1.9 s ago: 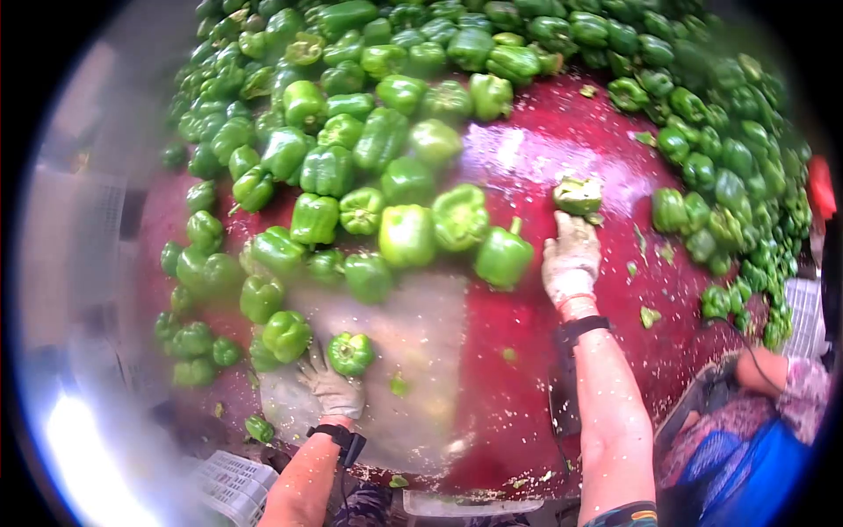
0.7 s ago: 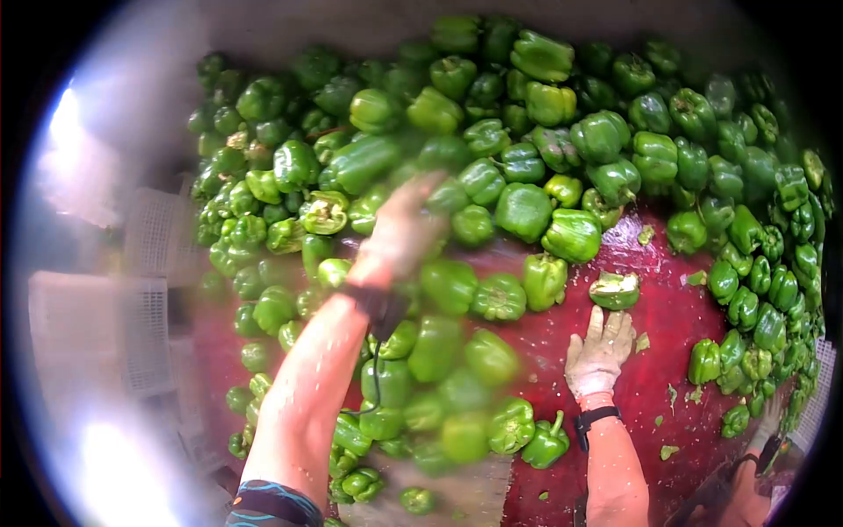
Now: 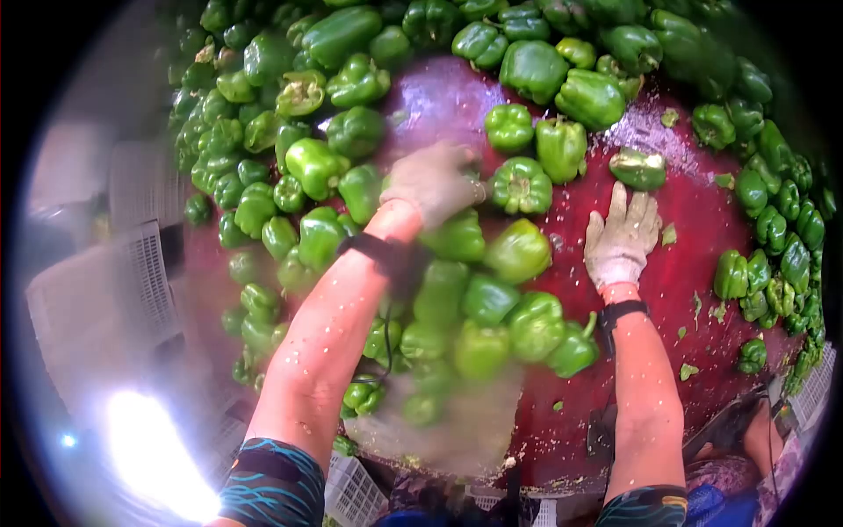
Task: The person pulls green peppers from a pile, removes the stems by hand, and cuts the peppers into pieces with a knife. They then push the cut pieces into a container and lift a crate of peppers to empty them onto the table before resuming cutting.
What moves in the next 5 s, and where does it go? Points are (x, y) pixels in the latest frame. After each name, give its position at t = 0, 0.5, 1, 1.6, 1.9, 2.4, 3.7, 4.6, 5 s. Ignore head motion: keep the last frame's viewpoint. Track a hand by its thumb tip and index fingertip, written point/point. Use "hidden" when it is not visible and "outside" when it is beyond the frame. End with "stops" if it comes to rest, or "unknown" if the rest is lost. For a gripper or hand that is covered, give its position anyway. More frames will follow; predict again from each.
yellowish green bell pepper: (518, 250) (539, 260) stops
left hand: (490, 197)/(476, 168) (490, 353)/(488, 328) (370, 96)/(348, 55) (384, 222)/(360, 183) (433, 317)/(419, 274) (316, 182)/(293, 160) (247, 206)/(237, 199) (344, 359)/(325, 333) (264, 296)/(257, 277)

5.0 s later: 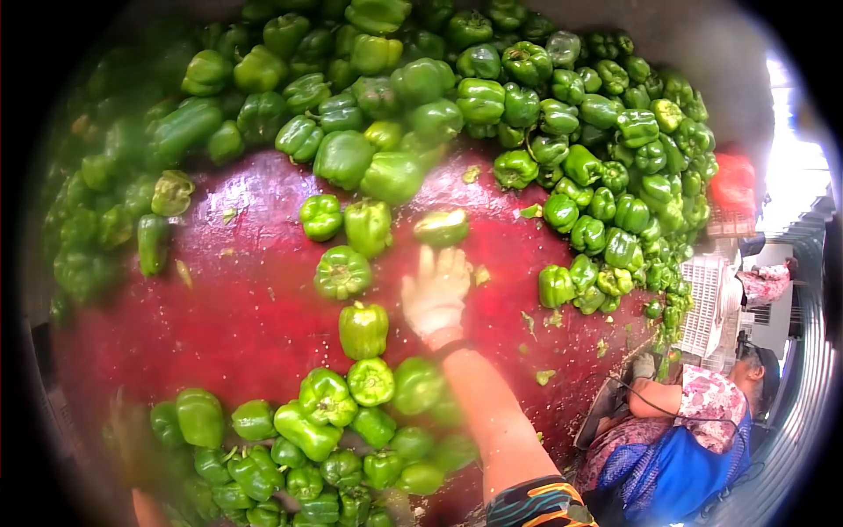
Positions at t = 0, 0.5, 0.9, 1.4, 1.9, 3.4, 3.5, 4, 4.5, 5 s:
light green bell pepper: (367, 227) (367, 227) (367, 227) (367, 227) (392, 312) (371, 325) stops
blocky green bell pepper: (393, 177) (393, 177) (393, 177) (406, 176) (402, 218) stops
dark green bell pepper: (342, 158) (342, 158) (342, 158) (354, 163) (351, 324) hidden hidden hidden hidden hidden
yellowish green bell pepper: (364, 329) (364, 329) (364, 329) (364, 329) (388, 360) (413, 370) stops
left hand: (134, 409)/(123, 389) (211, 436)/(207, 428) (252, 464)/(243, 455) (392, 194)/(383, 147) (374, 334)/(374, 301) (335, 257)/(324, 207) (335, 257)/(324, 207) (338, 256)/(325, 208) stops
right hand: (406, 278)/(430, 244) (408, 279)/(432, 246) (408, 281)/(434, 246) (408, 282)/(432, 247) (408, 279)/(430, 250) (575, 242)/(583, 234) (556, 257)/(562, 242) (598, 226)/(609, 215) (555, 196)/(570, 191) (492, 301)/(502, 268)

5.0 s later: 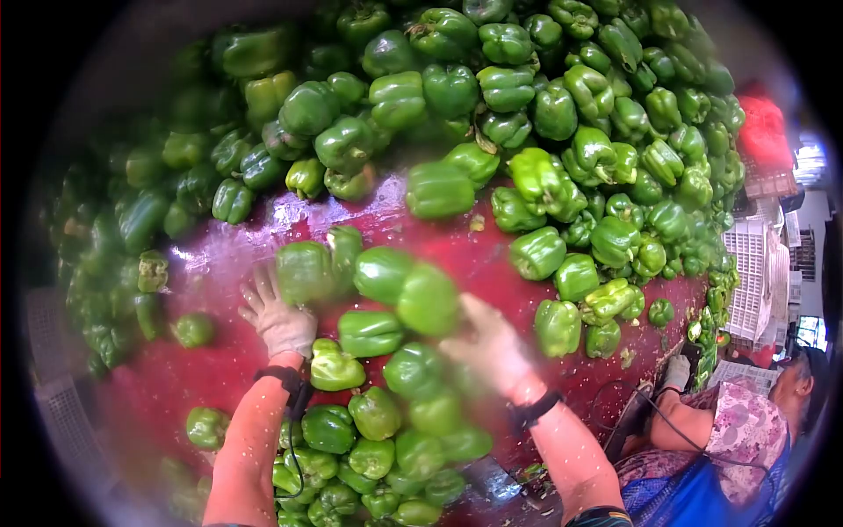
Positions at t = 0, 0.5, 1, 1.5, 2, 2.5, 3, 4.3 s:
large green bell pepper: (440, 190) (440, 190) (440, 190) (440, 190) (440, 190) (440, 190) (402, 176) (380, 304)
long green bell pepper: (544, 182) (520, 189) (461, 288) (431, 399) hidden hidden hidden hidden
bright green bell pepper: (427, 299) (408, 303) (408, 303) (408, 303) (399, 307) hidden hidden hidden
left hand: (298, 306)/(270, 264) (297, 306)/(270, 269) (296, 304)/(270, 266) (299, 300)/(269, 265) (301, 304)/(268, 266) (304, 302)/(270, 263) (303, 303)/(269, 263) (300, 286)/(272, 262)
right hand: (448, 341)/(465, 296) (526, 177)/(534, 150) (460, 280)/(459, 248) (431, 414)/(440, 362) (369, 279)/(373, 229) (378, 349)/(365, 303) (400, 176)/(420, 154) (446, 360)/(447, 343)

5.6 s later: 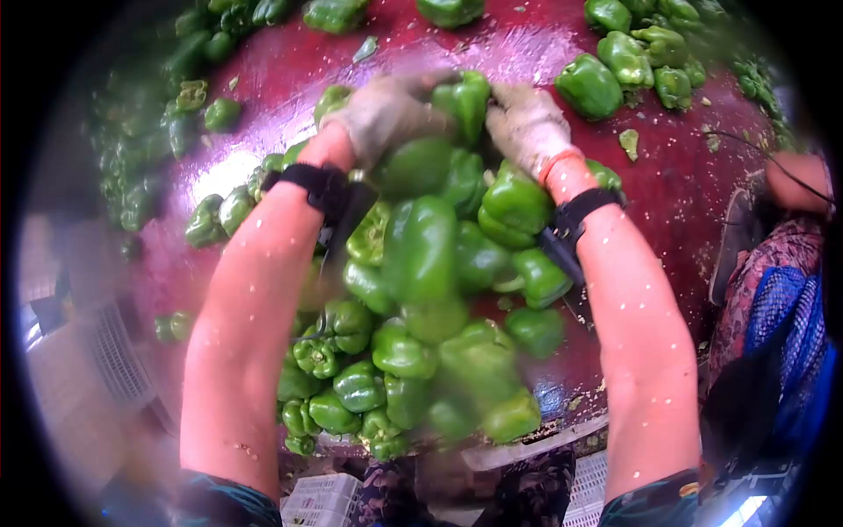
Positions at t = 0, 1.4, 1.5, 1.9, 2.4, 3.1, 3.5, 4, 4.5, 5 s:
cleaver knife: hidden (604, 307) (609, 315) (688, 282) (627, 226) (692, 327) (625, 310) (647, 312) (583, 286) (609, 284)
green bell pepper: hidden (610, 209) (610, 209) (632, 224) (650, 228) (737, 314) stops
green bell pepper: hidden (612, 362) (612, 362) (612, 362) (612, 362) (658, 331) (677, 345) (745, 425) stops
large green bell pepper: hidden (538, 283) (538, 283) (538, 283) (538, 283) (538, 283) (538, 283) (575, 286) (591, 277) (636, 293)
left hand: (447, 128)/(457, 82) (518, 221)/(518, 167) (573, 209)/(573, 165) (593, 211)/(590, 186) (584, 225)/(580, 198) (614, 312)/(602, 288) (613, 315)/(608, 286) (536, 287)/(559, 243) (544, 281)/(554, 233) (584, 287)/(590, 242)
right hand: (493, 107)/(491, 91) (627, 366)/(624, 348) (617, 375)/(611, 360) (664, 375)/(676, 358) (630, 283)/(632, 268) (661, 410)/(674, 392) (617, 368)/(623, 362) (629, 384)/(638, 381) (577, 349)/(586, 334) (593, 352)/(602, 338)

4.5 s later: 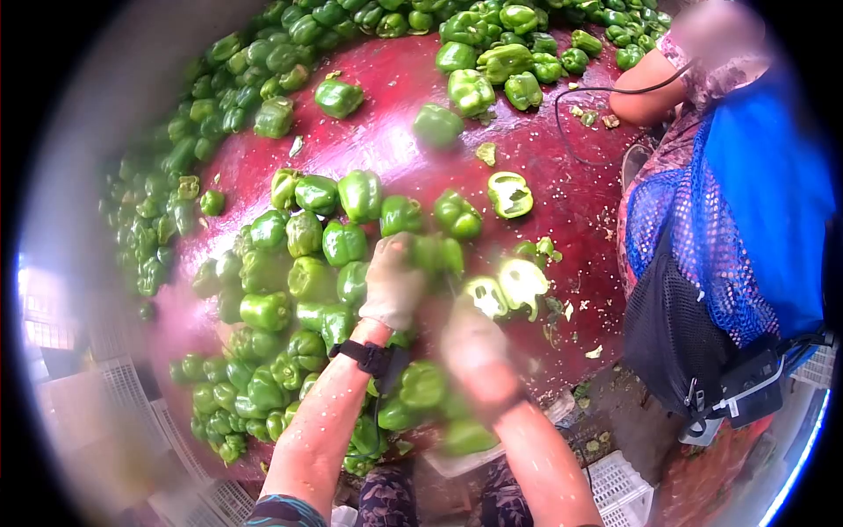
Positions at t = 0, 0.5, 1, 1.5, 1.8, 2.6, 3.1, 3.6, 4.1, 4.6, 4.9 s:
cleaver knife: (449, 270) (482, 266) (477, 267) (472, 229) (439, 239) (513, 300) (541, 333) (518, 325) (481, 346) (463, 325) (560, 364)
large green bell pepper: (433, 256) (472, 256) stops
dark green bell pepper: (400, 216) (400, 216) (436, 213) (426, 214) (421, 212) (397, 219) stops
green bell pepper: hidden hidden (424, 383) (424, 383) (424, 383) (424, 383) (468, 323) (463, 314) (453, 317) (459, 307) (452, 291)
left hand: (413, 272)/(410, 236) (449, 271)/(445, 236) (433, 207)/(425, 195) (424, 220)/(417, 200) (429, 214)/(419, 195) (409, 392)/(404, 364) (441, 324)/(438, 313) (451, 315)/(435, 285) (439, 326)/(429, 314) (435, 310)/(426, 296) (472, 367)/(467, 350)
right hand: (459, 321)/(468, 310) (484, 325)/(494, 314) (490, 328)/(501, 317) (470, 317)/(488, 308) (435, 292)/(446, 282) (513, 369)/(525, 364) (534, 406)/(547, 391) (517, 407)/(532, 395) (483, 396)/(494, 390) (474, 372)/(484, 365) (539, 435)/(552, 428)

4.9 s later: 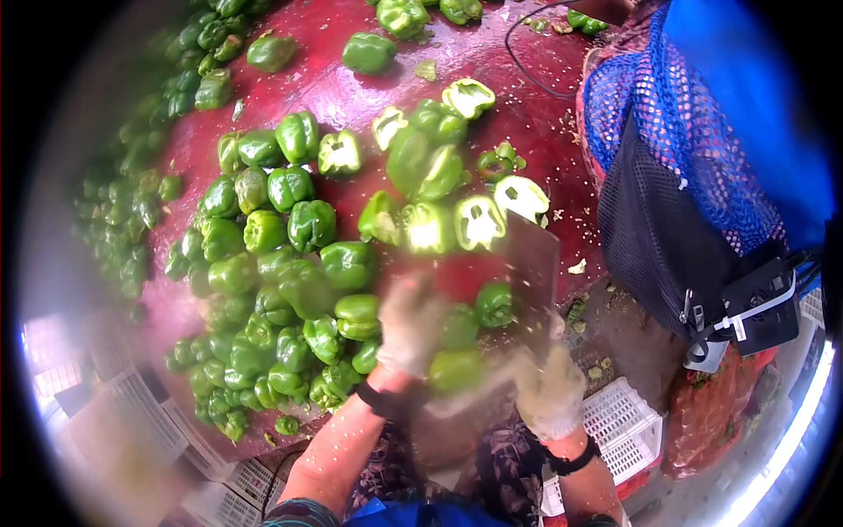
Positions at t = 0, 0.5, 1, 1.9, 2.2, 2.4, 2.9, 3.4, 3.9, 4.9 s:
cleaver knife: (532, 279) (503, 307) (514, 309) (490, 317) (487, 295) (478, 295) (481, 298) (471, 288) (502, 309) (444, 281)
small dark green pepper: (497, 304) (501, 299) (435, 228) stops
small green bell pepper: (456, 327) (456, 328) (457, 329) (452, 289) (458, 279) (452, 282) (455, 281) (457, 281) (444, 288) hidden
light green bell pepper: (456, 369) (456, 369) (456, 369) (456, 369) (456, 369) (456, 369) (456, 369) (456, 369) (439, 341) (432, 276)
left hand: (436, 294)/(427, 275) (477, 313)/(471, 291) (440, 320)/(428, 300) (445, 306)/(436, 285) (451, 303)/(445, 282) (448, 303)/(439, 282) (443, 301)/(436, 283) (443, 318)/(428, 296) (459, 361)/(428, 325) (420, 297)/(401, 270)
right hand: (519, 364)/(533, 355) (506, 360)/(516, 353) (519, 364)/(528, 362) (499, 373)/(510, 367) (499, 352)/(516, 343) (503, 353)/(515, 345) (511, 356)/(516, 353) (499, 327)/(503, 319) (515, 357)/(523, 357) (485, 344)/(492, 331)

